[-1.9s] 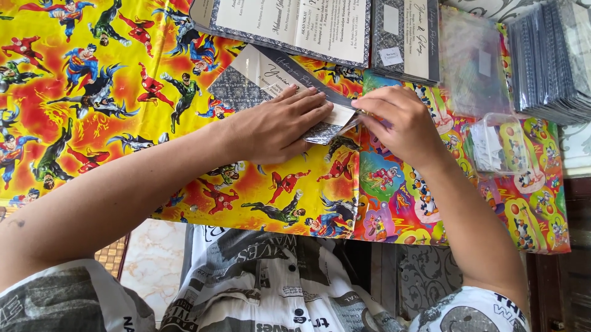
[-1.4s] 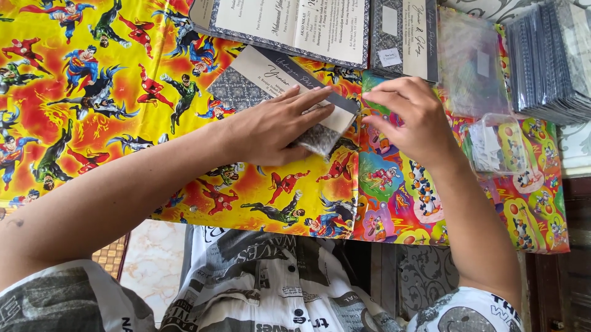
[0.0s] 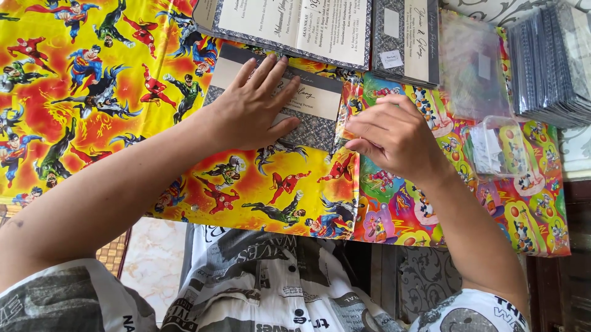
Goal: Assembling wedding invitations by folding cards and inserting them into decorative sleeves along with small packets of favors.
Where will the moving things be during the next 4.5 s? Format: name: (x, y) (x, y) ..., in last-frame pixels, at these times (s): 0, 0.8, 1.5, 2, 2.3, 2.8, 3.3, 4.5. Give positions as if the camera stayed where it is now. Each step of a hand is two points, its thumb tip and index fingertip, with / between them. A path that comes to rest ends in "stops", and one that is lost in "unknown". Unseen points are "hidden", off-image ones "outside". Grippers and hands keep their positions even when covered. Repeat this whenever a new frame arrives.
right hand: (341, 149)/(345, 131) (334, 156)/(341, 131) (340, 140)/(346, 130) (348, 123)/(352, 113) (352, 124)/(351, 104) (443, 99)/(456, 87) (469, 141)/(482, 138) (485, 150)/(496, 138)

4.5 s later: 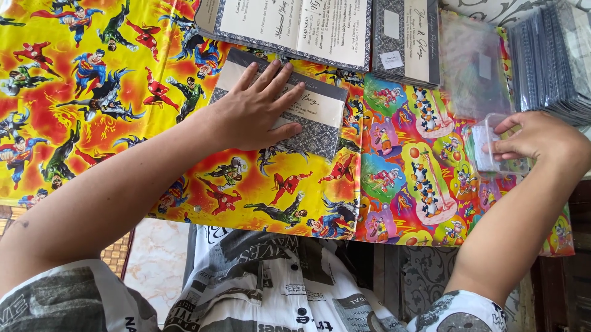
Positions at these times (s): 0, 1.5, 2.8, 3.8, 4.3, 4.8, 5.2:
navy and cream invitation card in clear sleeve: (278, 103) (278, 103) (280, 103) (279, 103) (289, 110) (284, 105) (282, 104)
small white paper name label: hidden (501, 147) (519, 141) (405, 82) (337, 121) (351, 109) (349, 116)
left hand: (302, 129)/(305, 83) (302, 114)/(303, 103) (302, 113)/(303, 104) (300, 112)/(303, 105) (309, 122)/(312, 118) (300, 111)/(299, 110) (299, 108)/(298, 109)
right hand: (487, 149)/(497, 137) (500, 135)/(513, 140) (513, 131)/(521, 133) (403, 92)/(413, 92) (330, 134)/(334, 127) (345, 127)/(346, 110) (355, 113)/(345, 108)

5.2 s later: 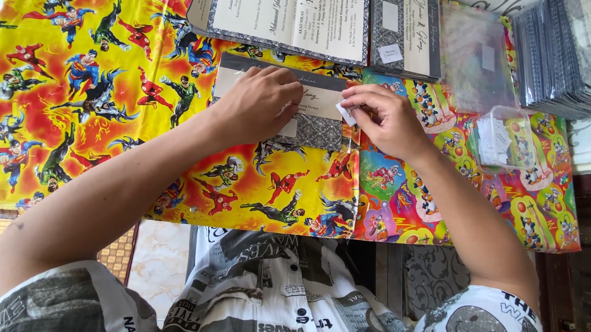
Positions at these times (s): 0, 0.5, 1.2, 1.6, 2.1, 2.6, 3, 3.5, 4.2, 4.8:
small white paper name label: (347, 113) (356, 114) (350, 110) (353, 111) (334, 116) (329, 119) (328, 121) (325, 115) (326, 116) (331, 118)
left hand: (296, 106)/(295, 106) (295, 103)/(295, 103) (302, 96)/(297, 95) (303, 95)/(298, 94) (303, 96)/(298, 96) (302, 97)/(297, 97) (303, 98)/(297, 98) (297, 102)/(299, 100) stops
right hand: (354, 109)/(343, 104) (357, 116)/(346, 105) (347, 122)/(339, 109) (354, 119)/(346, 98) (344, 131)/(347, 118) (342, 131)/(339, 122) (341, 132)/(336, 123) (340, 138)/(333, 130) (336, 144)/(328, 123) (342, 126)/(331, 119)

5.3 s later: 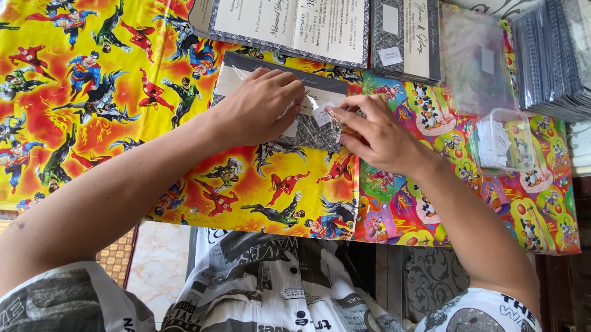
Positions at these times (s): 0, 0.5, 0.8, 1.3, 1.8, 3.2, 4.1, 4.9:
small white paper name label: (324, 114) (322, 109) (323, 108) (318, 109) (311, 110) (310, 114) hidden hidden
left hand: (296, 106)/(298, 106) (296, 107)/(298, 106) (296, 107)/(297, 106) (295, 108)/(298, 106) (296, 108)/(298, 106) (306, 132)/(316, 108) (308, 145)/(323, 119) (311, 164)/(326, 119)
right hand: (340, 136)/(332, 121) (338, 141)/(333, 128) (342, 136)/(336, 120) (340, 138)/(335, 119) (337, 145)/(331, 121) (368, 111)/(361, 90) (352, 121)/(348, 98) (343, 125)/(342, 95)

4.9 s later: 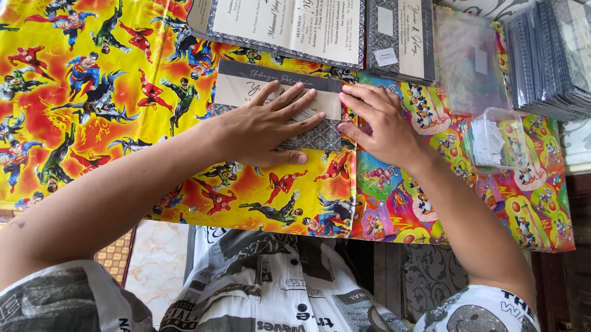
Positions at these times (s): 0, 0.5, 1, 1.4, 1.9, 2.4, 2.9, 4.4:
left hand: (308, 163)/(323, 119) (309, 163)/(320, 114) (308, 166)/(326, 115) (307, 165)/(327, 121) (308, 165)/(327, 128) (308, 167)/(330, 132) (308, 167)/(329, 133) (309, 168)/(334, 149)
right hand: (340, 125)/(338, 95) (341, 131)/(337, 98) (334, 149)/(338, 97) (331, 164)/(338, 96) (332, 143)/(337, 94) (326, 146)/(337, 94) (326, 145)/(337, 94) (331, 131)/(337, 95)

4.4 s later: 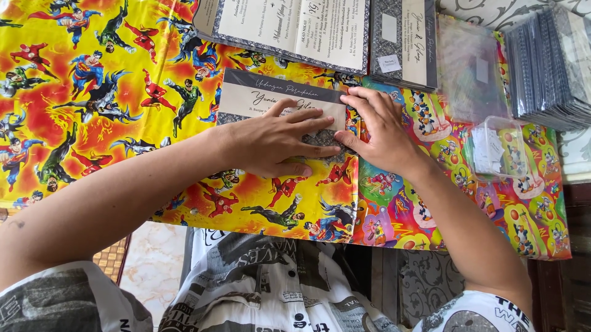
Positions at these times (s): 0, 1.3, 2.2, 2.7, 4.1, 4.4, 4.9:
navy and cream invitation card in clear sleeve: (282, 113) (282, 140) (282, 147) stops
small white paper name label: hidden (315, 149) hidden hidden (311, 160) stops
left hand: (312, 172)/(337, 154) (322, 198)/(340, 173) (317, 218)/(339, 191) (314, 219)/(338, 192) (320, 186)/(335, 155) (318, 181)/(337, 153) (317, 180)/(335, 156)
right hand: (335, 135)/(341, 99) (335, 131)/(346, 96) (341, 126)/(347, 95) (340, 127)/(346, 97) (341, 125)/(347, 97) (340, 133)/(343, 102) (329, 180)/(328, 113)

